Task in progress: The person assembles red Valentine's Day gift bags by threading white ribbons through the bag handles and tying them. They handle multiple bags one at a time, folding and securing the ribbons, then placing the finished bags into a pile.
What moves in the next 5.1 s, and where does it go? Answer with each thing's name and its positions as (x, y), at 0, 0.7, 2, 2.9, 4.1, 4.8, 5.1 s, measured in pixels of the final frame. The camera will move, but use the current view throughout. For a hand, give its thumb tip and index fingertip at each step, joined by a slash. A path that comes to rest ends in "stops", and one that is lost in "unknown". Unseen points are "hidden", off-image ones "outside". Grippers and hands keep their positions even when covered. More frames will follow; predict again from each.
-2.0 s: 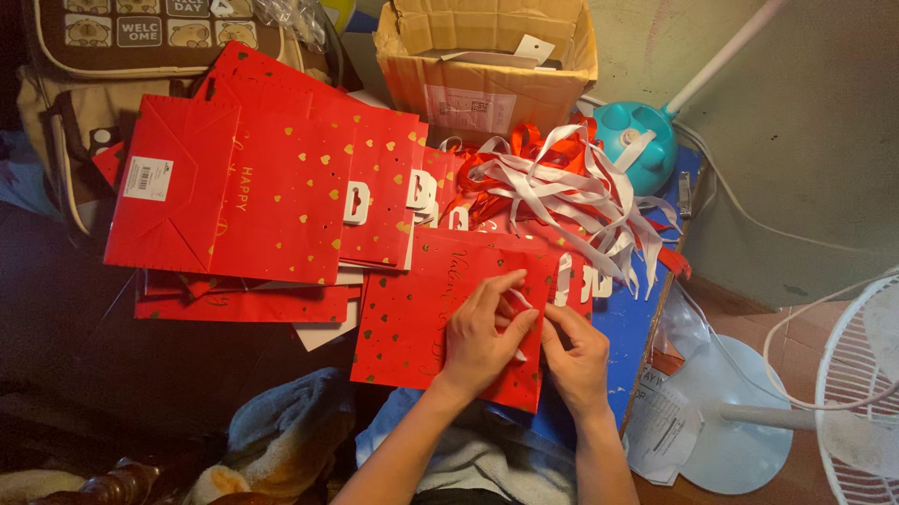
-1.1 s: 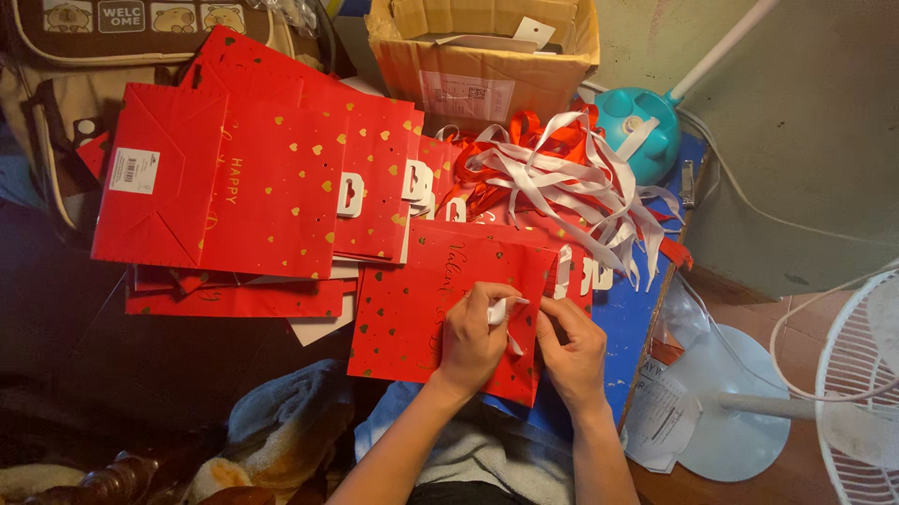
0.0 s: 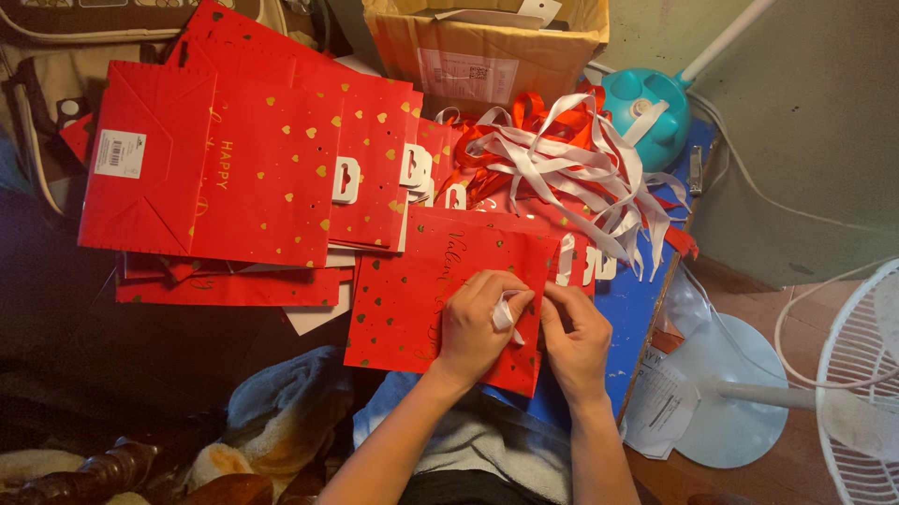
white ribbon handle: (503, 314) (489, 302) (467, 258) (464, 264) (457, 297) (536, 359) (566, 371)
left hand: (531, 294)/(520, 290) (520, 282)/(507, 267) (517, 349)/(505, 336) (514, 349)/(497, 339) (519, 364)/(503, 357) stops
right hand: (540, 301)/(542, 287) (552, 290)/(547, 287) (524, 373)/(522, 331) (519, 352)/(520, 338) (525, 380)/(524, 353) (534, 375)/(536, 349) (558, 367)/(558, 355)

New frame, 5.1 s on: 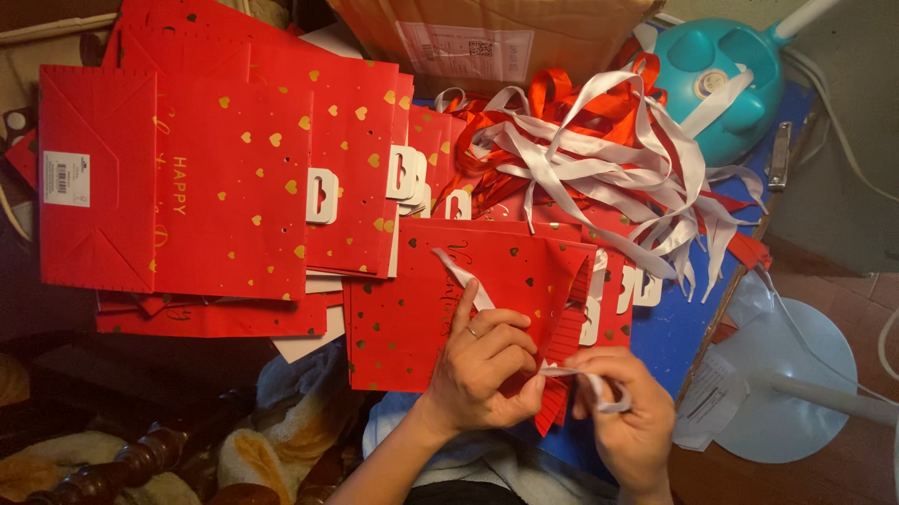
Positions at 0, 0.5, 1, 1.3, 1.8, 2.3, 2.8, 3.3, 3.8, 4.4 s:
red Valentine's gift bag with gold hearts: (461, 313) (465, 307) (469, 301) stops
white ribbon handle: (593, 382) (563, 386) (651, 365) (577, 387) (602, 362) (600, 364) (594, 366) (596, 364) (594, 373) (591, 370)
left hand: (542, 375)/(526, 371) (542, 365)/(528, 363) (544, 354)/(530, 353) (545, 351)/(529, 348) (548, 350)/(532, 349) (552, 348)/(534, 346) (544, 353)/(545, 346) (556, 360)/(549, 350) (555, 368)/(547, 358) (571, 375)/(541, 343)
right hand: (584, 375)/(585, 364) (567, 395)/(556, 353) (611, 368)/(634, 343) (548, 369)/(556, 341) (573, 349)/(589, 327) (563, 342)/(568, 336) (567, 349)/(572, 337) (578, 351)/(586, 338) (575, 357)/(576, 343) (569, 354)/(572, 340)

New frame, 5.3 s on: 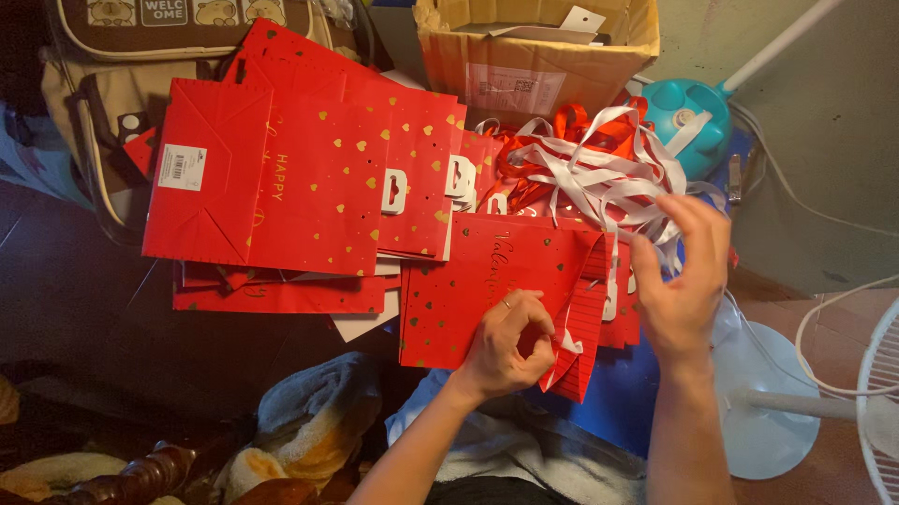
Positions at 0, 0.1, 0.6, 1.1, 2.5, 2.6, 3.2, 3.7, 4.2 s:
red Valentine's gift bag with gold hearts: (494, 302) (493, 303) (577, 334) (525, 287) (482, 291) (483, 291) (492, 287) stops
white ribbon handle: (569, 342) (569, 342) (590, 319) (612, 295) hidden hidden (565, 293) (575, 295) (565, 307)
left hand: (543, 338)/(545, 329) (544, 340)/(545, 331) (607, 405)/(600, 382) (560, 438)/(548, 447) (559, 307)/(561, 287) (557, 307)/(561, 289) (550, 318)/(557, 305) (563, 316)/(567, 299) (553, 322)/(555, 310)
right hand: (631, 239)/(660, 201) (619, 282)/(648, 238) (683, 341)/(707, 291) (623, 336)/(607, 322) (598, 308)/(594, 289) (595, 308)/(594, 288) (568, 302)/(572, 286) (587, 305)/(588, 300) (584, 327)/(585, 309)

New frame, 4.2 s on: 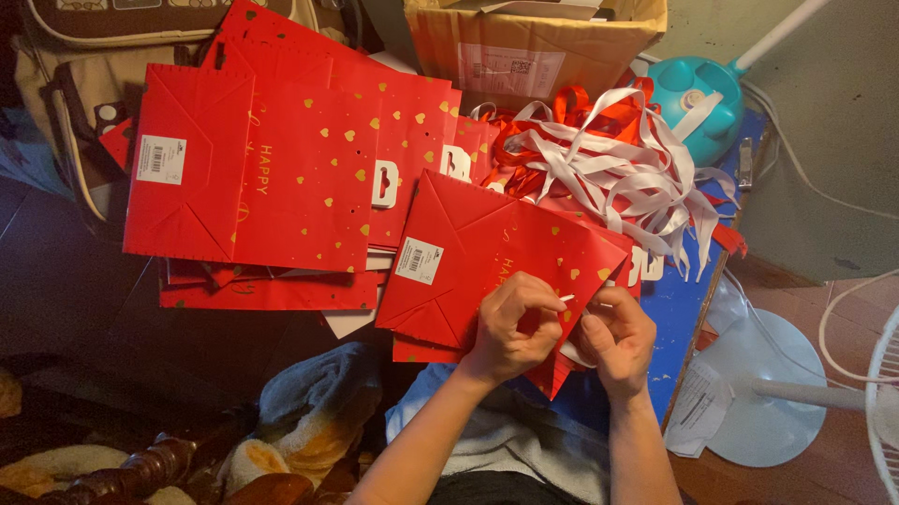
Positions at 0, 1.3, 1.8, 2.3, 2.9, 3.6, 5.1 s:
white ribbon handle: (566, 299) (564, 288) (547, 315) (541, 298) (541, 298) (541, 294) (531, 291)
left hand: (554, 314)/(555, 303) (557, 289)/(559, 285) (559, 278)/(561, 262) (536, 272)/(532, 270) (538, 276)/(552, 269) (540, 278)/(539, 272) (552, 280)/(550, 273)
right hand: (586, 318)/(587, 300) (587, 289)/(606, 258) (580, 292)/(580, 270) (572, 298)/(568, 280) (567, 300)/(567, 285) (572, 297)/(568, 285) (578, 288)/(578, 279)

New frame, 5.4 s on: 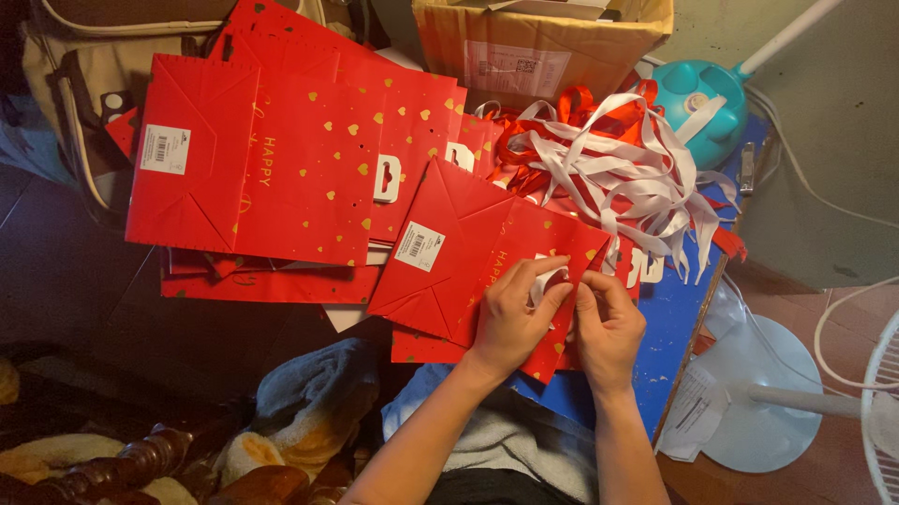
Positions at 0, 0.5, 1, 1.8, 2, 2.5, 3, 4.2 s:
red Valentine's gift bag with gold hearts: (486, 269) (486, 270) (477, 268) (474, 258) (470, 262) (467, 272) (457, 278) (466, 276)
white ribbon handle: (541, 285) (519, 281) (495, 258) (500, 250) (498, 252) (493, 272) (484, 281) (535, 331)
left hand: (563, 287)/(558, 270) (541, 301)/(542, 274) (548, 317)/(536, 309) (562, 318)/(528, 311) (557, 315)/(524, 315) (544, 322)/(523, 322) (543, 333)/(523, 333) (546, 327)/(528, 327)
right hand: (578, 287)/(578, 279) (587, 281)/(582, 269) (578, 295)/(573, 280) (558, 323)/(552, 301) (551, 321)/(548, 305) (568, 328)/(569, 322) (551, 345)/(550, 336) (549, 342)/(550, 323)

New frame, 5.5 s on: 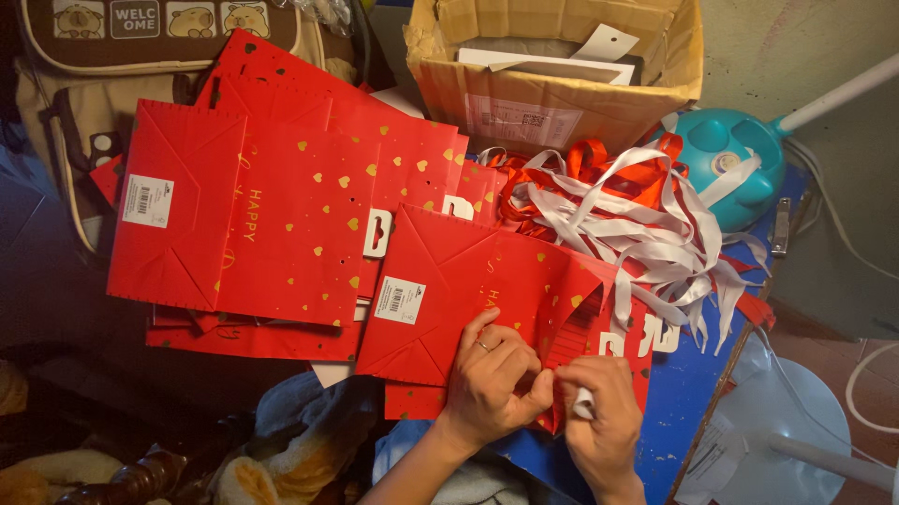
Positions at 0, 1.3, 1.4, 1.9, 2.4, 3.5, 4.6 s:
red Valentine's gift bag with gold hearts: (472, 310) (485, 311) (487, 311) (488, 309) (489, 310) (485, 300) (497, 288)
white ribbon handle: (583, 403) (587, 396) (591, 397) hidden hidden hidden (632, 188)
left hand: (547, 370)/(531, 371) (550, 376)/(553, 366) (554, 383)/(553, 371) (555, 384)/(543, 369) (553, 382)/(548, 371) (545, 364)/(549, 361) (565, 344)/(561, 319)
right hand: (565, 384)/(567, 369) (565, 371)/(571, 365) (568, 373)/(574, 365) (570, 371)/(572, 363) (578, 372)/(575, 360) (569, 369)/(574, 357) (656, 224)/(684, 188)

